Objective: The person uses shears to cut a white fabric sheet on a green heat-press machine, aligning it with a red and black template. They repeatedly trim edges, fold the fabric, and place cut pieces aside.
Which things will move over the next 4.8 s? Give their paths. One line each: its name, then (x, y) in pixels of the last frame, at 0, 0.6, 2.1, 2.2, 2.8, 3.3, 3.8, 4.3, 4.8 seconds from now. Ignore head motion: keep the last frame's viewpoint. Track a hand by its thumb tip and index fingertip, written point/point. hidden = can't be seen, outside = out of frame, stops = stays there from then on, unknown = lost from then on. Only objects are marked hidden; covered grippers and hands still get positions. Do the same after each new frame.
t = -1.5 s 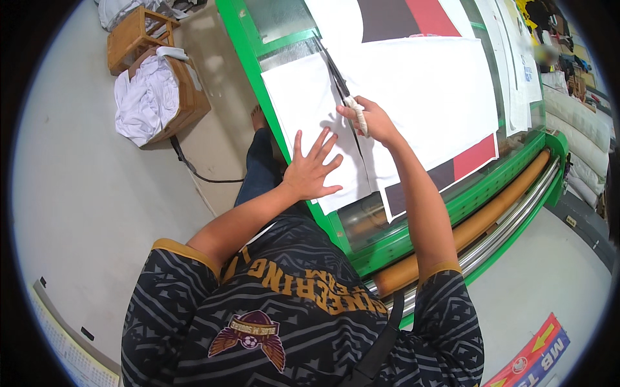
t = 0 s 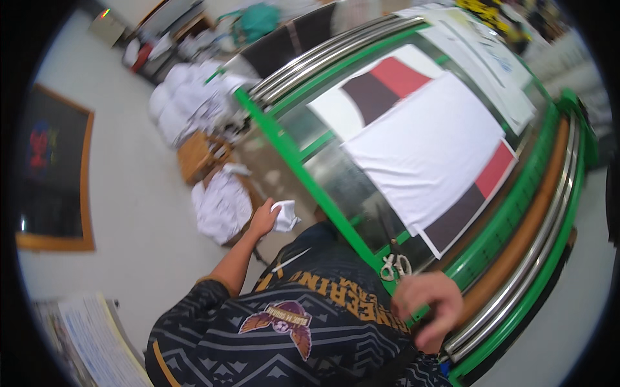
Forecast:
large white fabric sheet: (424, 150) (424, 150) (424, 150) (424, 150) (424, 150) (431, 151) (433, 144) (424, 138) (403, 133)
white fabric offcut strip: (285, 216) (254, 233) hidden hidden hidden hidden hidden hidden hidden
left hand: (280, 206)/(273, 206) (248, 223)/(243, 224) (318, 151)/(317, 154) (324, 153)/(325, 153) (360, 178)/(370, 163) (365, 180)/(369, 163) (382, 173)/(382, 158) (356, 102)/(360, 104) (288, 99)/(293, 103)
right hand: (412, 338)/(402, 317) (338, 295)/(328, 274) (289, 262)/(281, 244) (302, 262)/(295, 245) (377, 239)/(390, 228) (419, 228)/(425, 234) (417, 192)/(423, 195) (398, 184)/(409, 185) (410, 212)/(415, 220)

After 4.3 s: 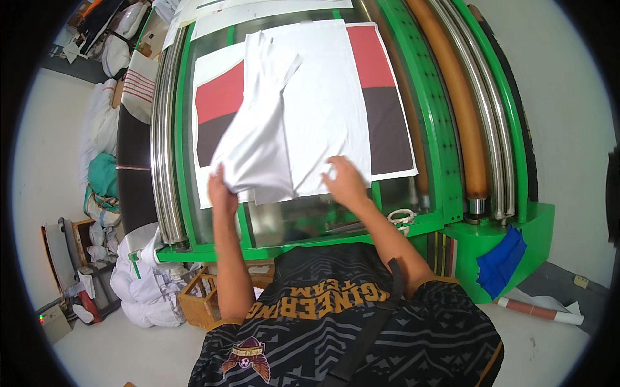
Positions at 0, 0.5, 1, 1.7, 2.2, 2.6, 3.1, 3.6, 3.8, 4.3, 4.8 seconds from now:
large white fabric sheet: (295, 116) (277, 132) (239, 145) (165, 301) (223, 248) (224, 244) (221, 213) (229, 214) (213, 223) (132, 248) (132, 248)
left hand: (220, 165)/(225, 159) (186, 219)/(192, 215) (151, 205)/(154, 197) (104, 276)/(101, 255) (150, 257)/(155, 246) (217, 260)/(223, 246) (190, 302)/(203, 286) (191, 283)/(194, 280) (202, 304)/(208, 304) (183, 308)/(186, 307) (137, 288)/(140, 287)
right hand: (324, 174)/(331, 163) (355, 169)/(366, 168) (399, 114)/(399, 109) (504, 151)/(499, 144) (301, 214)/(306, 184) (305, 214)/(306, 202) (306, 137)/(325, 134) (272, 153)/(290, 147) (244, 157)/(257, 151) (131, 217)/(133, 207) (87, 299)/(85, 296)

